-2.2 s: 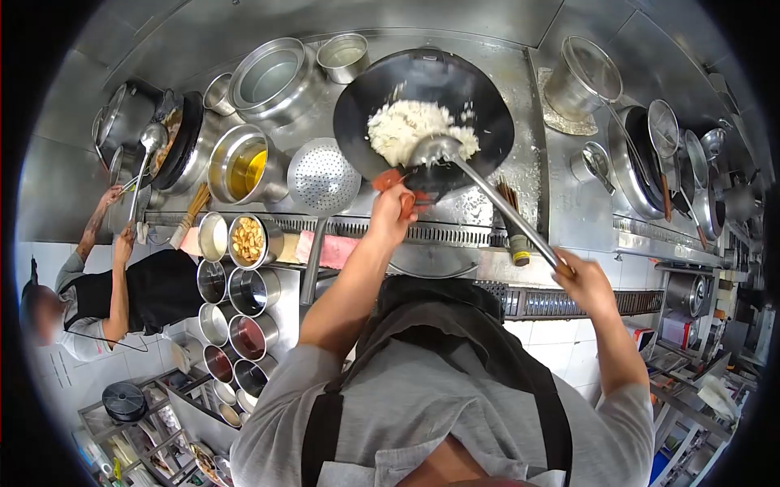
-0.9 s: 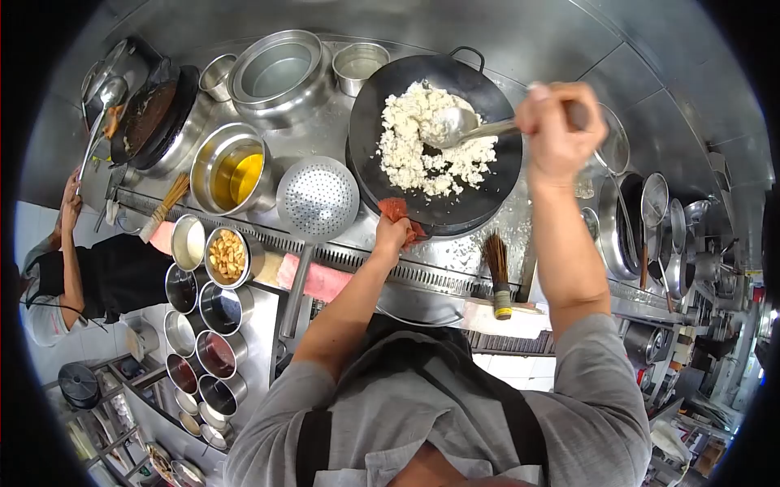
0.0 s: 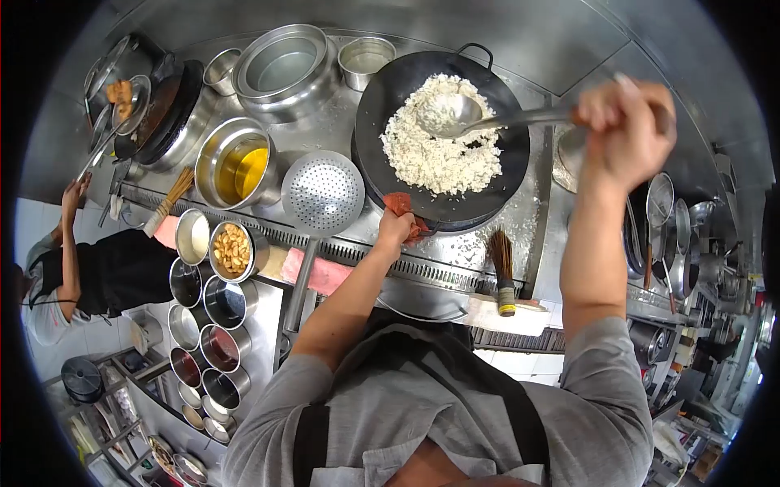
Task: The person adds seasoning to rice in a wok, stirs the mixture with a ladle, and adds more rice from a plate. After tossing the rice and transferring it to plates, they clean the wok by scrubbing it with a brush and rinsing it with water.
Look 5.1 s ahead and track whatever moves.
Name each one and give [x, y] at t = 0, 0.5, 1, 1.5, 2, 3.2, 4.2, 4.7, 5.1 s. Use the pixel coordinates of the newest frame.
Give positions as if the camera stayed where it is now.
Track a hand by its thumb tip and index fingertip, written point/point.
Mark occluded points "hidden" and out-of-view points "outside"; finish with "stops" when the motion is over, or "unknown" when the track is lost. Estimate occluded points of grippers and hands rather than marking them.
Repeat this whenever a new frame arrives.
black wok: [442, 139] [443, 138] [444, 141] [444, 141] [444, 142] [442, 148] [435, 190] [443, 144] [445, 147]
long steel ladle with wooden grip: [522, 118] [503, 106] [504, 131] [541, 111] [486, 181] [520, 223] [525, 264] [495, 196] [516, 232]
red cloth: [403, 211] [403, 209] [401, 210] [401, 208] [401, 209] [398, 212] [394, 293] [406, 214] [406, 217]
left hand: [411, 222]/[414, 213] [410, 221]/[410, 210] [408, 219]/[410, 212] [408, 220]/[413, 216] [409, 218]/[413, 214] [409, 228]/[412, 226] [407, 298]/[412, 283] [417, 221]/[423, 225] [417, 221]/[419, 221]
right hand: [624, 87]/[624, 103] [583, 61]/[586, 78] [546, 82]/[553, 98] [623, 80]/[629, 103] [510, 235]/[519, 210] [530, 299]/[541, 276] [546, 337]/[553, 312] [496, 248]/[503, 227] [527, 305]/[536, 279]

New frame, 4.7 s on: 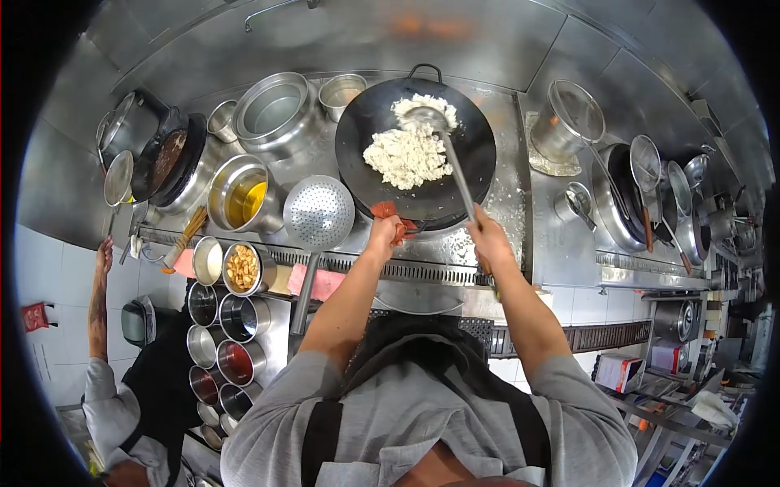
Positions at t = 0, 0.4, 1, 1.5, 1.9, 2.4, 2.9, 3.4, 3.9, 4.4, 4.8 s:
black wok: [416, 152] [417, 154] [406, 201] [409, 183] [416, 155] [408, 158] stops
long steel ladle with wooden grip: [458, 180] [481, 204] [477, 215] [500, 201] [462, 220] [458, 228] stops
red cloth: [389, 215] [388, 216] [379, 295] [378, 270] [384, 215] [341, 276] stops
left hand: [398, 220]/[404, 222] [397, 218]/[399, 218] [392, 290]/[395, 292] [391, 275]/[394, 268] [393, 215]/[396, 219] [351, 280]/[334, 271] [346, 311]/[319, 306] [432, 483]/[430, 484] outside outside outside
right hand: [471, 228]/[477, 209] [513, 277]/[517, 250] [520, 292]/[522, 258] [530, 296]/[538, 265] [495, 284]/[497, 256] [463, 328]/[464, 314] [429, 340]/[421, 337] [420, 391]/[413, 388] [391, 443]/[383, 439] [408, 426]/[401, 420] [429, 322]/[419, 309]

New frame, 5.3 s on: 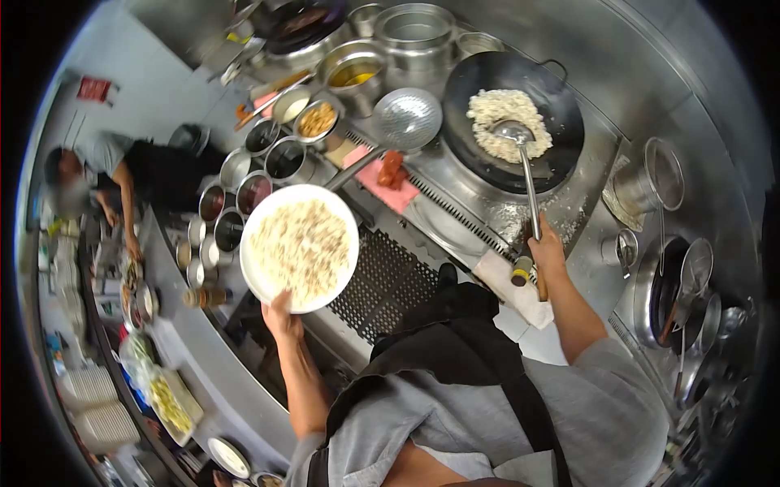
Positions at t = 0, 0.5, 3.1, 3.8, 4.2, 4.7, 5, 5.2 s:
black wok: [513, 122] [513, 122] [513, 122] [513, 122] [513, 122] [505, 125] [506, 129] [479, 142]
long steel ladle with wooden grip: [530, 195] [539, 153] [531, 144] [568, 149] [533, 167] [566, 216] [537, 193] [528, 183]
red cloth: [391, 169] [391, 169] [391, 163] [374, 186] [443, 157] [458, 161] [458, 159] [412, 191]
white plate for rice: [300, 248] [517, 67] [225, 400] [225, 400] hidden hidden hidden hidden
left hand: [287, 293]/[275, 276] [481, 49]/[482, 47] [380, 174]/[372, 170] [385, 178]/[388, 173] [453, 136]/[455, 152] [469, 159]/[469, 157] [465, 160]/[462, 159] [424, 183]/[432, 178]
right hand: [535, 238]/[540, 215] [538, 198]/[541, 183] [537, 172]/[540, 165] [567, 189]/[572, 176] [573, 225]/[572, 201] [579, 297]/[589, 277] [560, 270]/[565, 254] [538, 271]/[551, 251]

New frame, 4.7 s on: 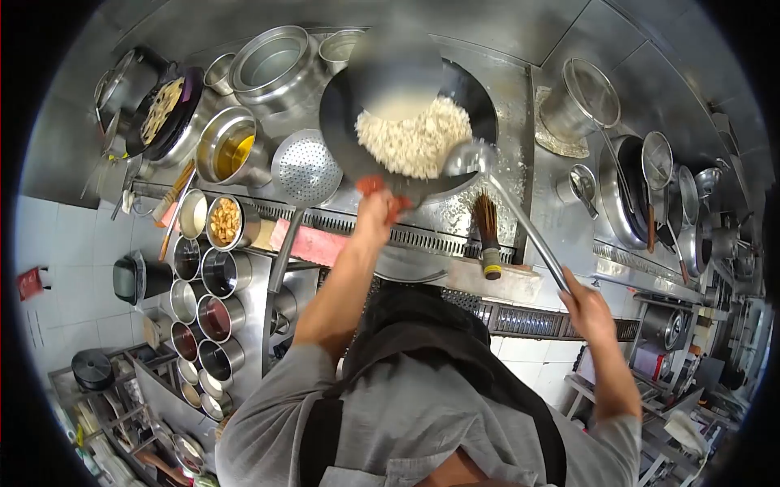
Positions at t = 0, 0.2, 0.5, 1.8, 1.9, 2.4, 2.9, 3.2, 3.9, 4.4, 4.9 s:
black wok: [408, 127] [411, 131] [390, 165] [411, 113] [410, 113] [414, 116] [410, 130] [397, 166] [412, 122] [414, 116] [415, 114]
long steel ladle with wooden grip: [518, 217] [481, 210] [467, 206] [412, 142] [431, 164] [488, 197] [456, 224] [456, 213] [487, 195] [414, 136] [477, 185]
red cloth: [379, 194] [373, 194] [346, 257] [367, 172] [366, 171] [369, 176] [360, 194] [353, 256] [370, 182] stops
left hand: [390, 196]/[389, 194] [386, 201]/[383, 203] [358, 255]/[363, 245] [379, 178]/[381, 176] [378, 177]/[381, 175] [380, 175]/[386, 177] [370, 197]/[370, 196] [366, 243]/[370, 237] [380, 182]/[384, 180] stops
right hand: [561, 292]/[564, 265] [533, 283]/[532, 259] [512, 295]/[517, 266] [452, 205]/[450, 179] [481, 221]/[476, 194] [505, 275]/[514, 255] [510, 307]/[511, 287] [491, 302]/[500, 273] [519, 282]/[524, 256] [446, 193]/[451, 171] [499, 267]/[509, 240]

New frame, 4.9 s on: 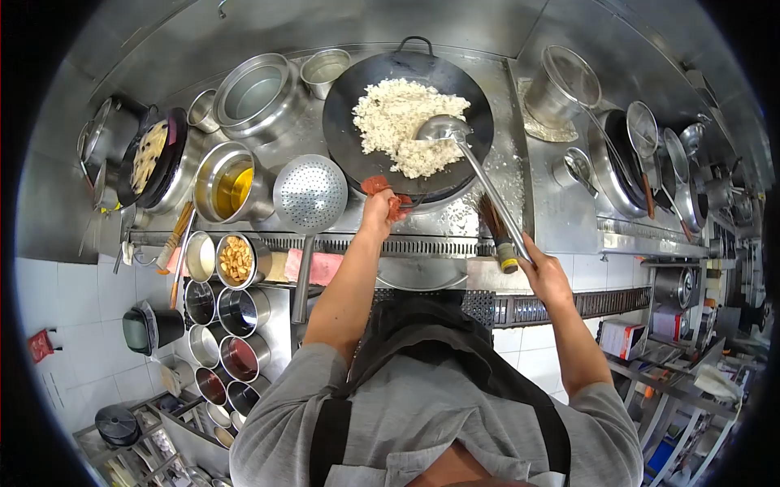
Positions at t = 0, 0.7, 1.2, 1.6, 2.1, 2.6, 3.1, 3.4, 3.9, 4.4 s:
black wok: [408, 125] [408, 139] [407, 141] [407, 137] [411, 125] [417, 126] [409, 124] [405, 124] [408, 124] [414, 124]
long steel ladle with wooden grip: [485, 185] [471, 211] [472, 216] [492, 165] [450, 205] [450, 205] [454, 207] [470, 178] [448, 196] [448, 196]
red cloth: [383, 194] [383, 210] [380, 211] [373, 198] [377, 192] stops
left hand: [393, 194]/[398, 194] [394, 223]/[393, 220] [389, 220]/[392, 216] [385, 198]/[386, 198] [386, 194]/[387, 196] stops
right hand: [520, 260]/[524, 233] [515, 278]/[514, 252] [520, 291]/[522, 266] [512, 262]/[521, 234] [501, 305]/[500, 299] [464, 297]/[465, 295] [493, 275]/[498, 252] [501, 247]/[504, 220] [495, 283]/[494, 288] [473, 300]/[476, 291]

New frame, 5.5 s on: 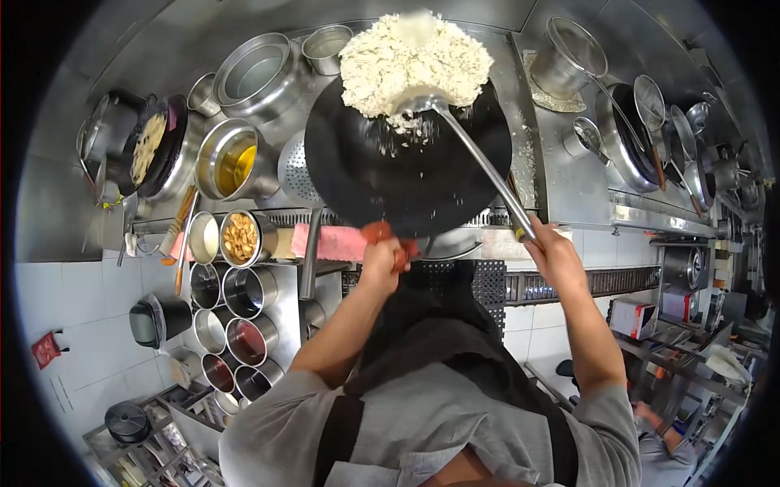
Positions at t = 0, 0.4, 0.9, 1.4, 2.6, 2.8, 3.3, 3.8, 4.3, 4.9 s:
black wok: [408, 146] [416, 107] [421, 112] [424, 92] [411, 103] [402, 113] [411, 108] [425, 124] [495, 208] [518, 294]
long steel ladle with wooden grip: [480, 159] [482, 165] [486, 165] [459, 157] [488, 156] [495, 198] [533, 164] [483, 222] [513, 339] [423, 375]
red cloth: [386, 240] [393, 190] [396, 196] [386, 159] [385, 169] [377, 190] [385, 185] [389, 206] [406, 276] [416, 228]
left hand: [400, 234]/[400, 231] [404, 201]/[404, 196] [402, 198]/[401, 201] [396, 161]/[394, 159] [399, 170]/[396, 166] [391, 186]/[386, 188] [400, 184]/[402, 173] [397, 213]/[391, 198] [412, 290]/[419, 274] [407, 235]/[424, 231]
right hand: [533, 244]/[535, 217] [536, 243]/[537, 218] [533, 242]/[534, 218] [491, 230]/[494, 206] [541, 253]/[539, 218] [565, 279]/[564, 254] [559, 270]/[564, 237] [495, 278]/[489, 251] [510, 401]/[508, 363] [365, 406]/[399, 383]

